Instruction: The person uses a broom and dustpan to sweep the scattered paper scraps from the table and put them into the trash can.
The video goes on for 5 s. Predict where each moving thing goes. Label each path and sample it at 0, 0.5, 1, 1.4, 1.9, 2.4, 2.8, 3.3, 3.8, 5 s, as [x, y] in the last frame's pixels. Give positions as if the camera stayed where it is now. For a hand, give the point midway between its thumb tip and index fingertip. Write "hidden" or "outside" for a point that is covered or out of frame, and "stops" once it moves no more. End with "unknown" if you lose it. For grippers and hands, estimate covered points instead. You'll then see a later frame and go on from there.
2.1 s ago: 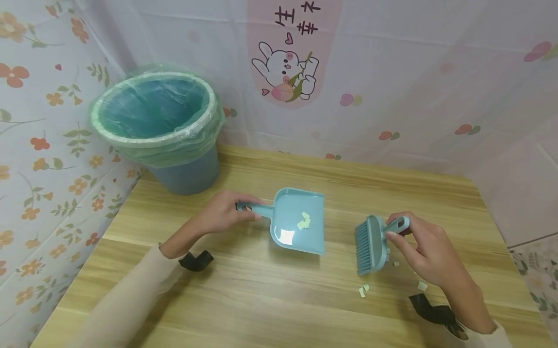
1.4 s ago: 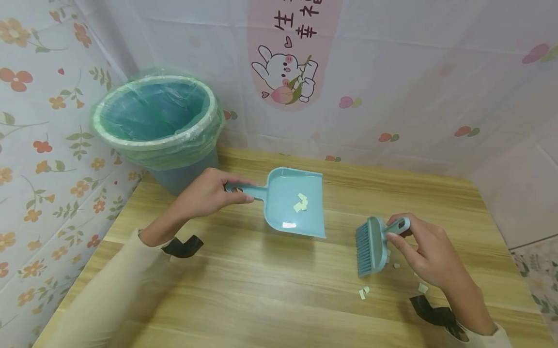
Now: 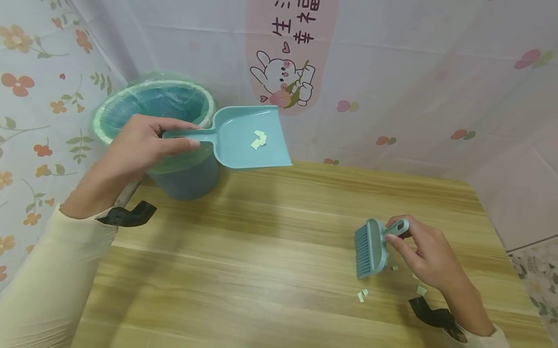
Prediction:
light blue dustpan: [248, 137] [214, 113] [179, 98] [165, 98] [154, 101] [143, 99] [138, 96] [136, 77] [189, 101] [295, 233]
bunch of pale green paper scraps: [259, 140] [228, 115] [194, 100] [180, 99] [167, 102] [164, 109] hidden hidden hidden hidden
left hand: [202, 137] [165, 118] [128, 111] [116, 110] [107, 109] [101, 108] [96, 101] [87, 89] [136, 117] [263, 229]

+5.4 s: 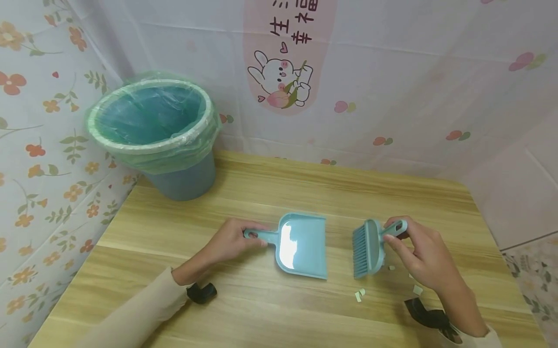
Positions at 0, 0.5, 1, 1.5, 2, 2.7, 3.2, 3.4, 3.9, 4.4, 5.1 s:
light blue hand brush: [370, 246] [370, 245] [369, 245] [376, 237] [407, 235] [407, 235] [388, 237] [377, 238] [385, 238] [364, 240] [349, 239]
bunch of pale green paper scraps: hidden hidden hidden hidden [380, 244] [380, 244] [373, 246] [364, 248] [359, 247] [351, 246] [329, 249]
right hand: [390, 231] [388, 231] [387, 230] [400, 223] [436, 220] [428, 219] [404, 220] [391, 222] [401, 221] [375, 226] [366, 227]

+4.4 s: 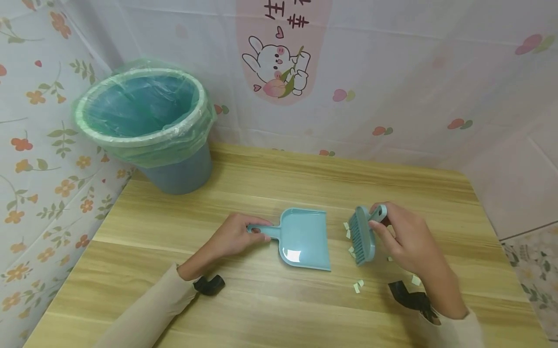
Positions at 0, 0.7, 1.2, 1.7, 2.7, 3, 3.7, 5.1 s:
light blue dustpan: [302, 238] [300, 238] [299, 238] [299, 239] [289, 241] [289, 241] [286, 240] [280, 234]
light blue hand brush: [363, 233] [347, 232] [338, 240] [348, 233] [335, 237] [330, 226] [327, 220] [322, 216]
bunch of pale green paper scraps: [350, 239] [327, 243] [327, 252] [310, 238] [302, 240] [301, 240] [299, 238] [292, 233]
left hand: [274, 235] [272, 235] [271, 236] [271, 236] [260, 233] [261, 234] [259, 232] [251, 228]
right hand: [374, 219] [365, 220] [353, 225] [365, 219] [353, 224] [354, 219] stops

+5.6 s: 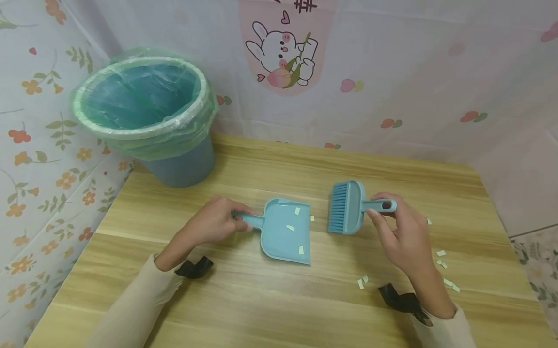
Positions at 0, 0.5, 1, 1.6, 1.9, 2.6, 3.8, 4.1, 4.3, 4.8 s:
light blue dustpan: [283, 230] [284, 232] [284, 233] [286, 233] [286, 234] [282, 205] [206, 105] [178, 89] [164, 87] [145, 87]
light blue hand brush: [350, 207] [335, 224] [313, 229] [349, 223] [359, 226] [362, 227] stops
bunch of pale green paper scraps: [296, 228] [297, 230] [296, 231] [300, 229] [300, 230] [297, 201] [226, 98] [197, 84] [182, 82] [160, 80]
left hand: [254, 222] [256, 224] [255, 225] [255, 225] [255, 227] [243, 199] [155, 111] [127, 99] [115, 98] [96, 101]
right hand: [373, 203] [355, 208] [329, 216] [370, 210] [382, 214] stops

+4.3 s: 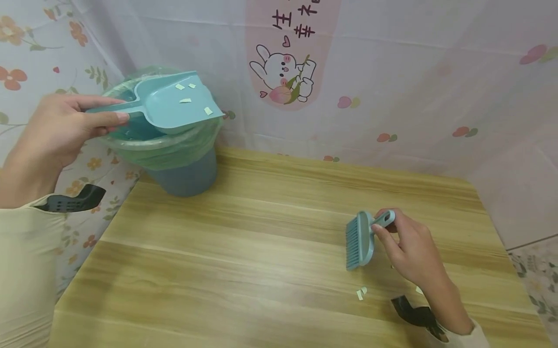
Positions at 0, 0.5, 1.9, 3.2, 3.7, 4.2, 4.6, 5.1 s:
light blue dustpan: [173, 102] [157, 101] [135, 84] [261, 175] [290, 219] [298, 240] [300, 245] [303, 245]
bunch of pale green paper scraps: [191, 97] [171, 95] hidden hidden hidden hidden hidden hidden
left hand: [129, 110] [111, 113] [88, 94] [216, 182] [254, 217] [268, 236] [272, 239] [275, 240]

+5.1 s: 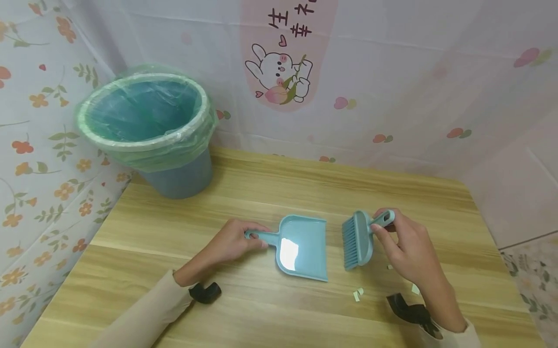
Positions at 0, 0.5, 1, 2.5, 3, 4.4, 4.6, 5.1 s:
light blue hand brush: [360, 238] [366, 235] [424, 247] [401, 259] [415, 253] [366, 260] [353, 257] [341, 248]
left hand: [271, 241] [272, 242] [275, 241] [278, 246] stops
right hand: [379, 222] [387, 220] [445, 231] [415, 236] [420, 239] [365, 247] [355, 245] [355, 237]

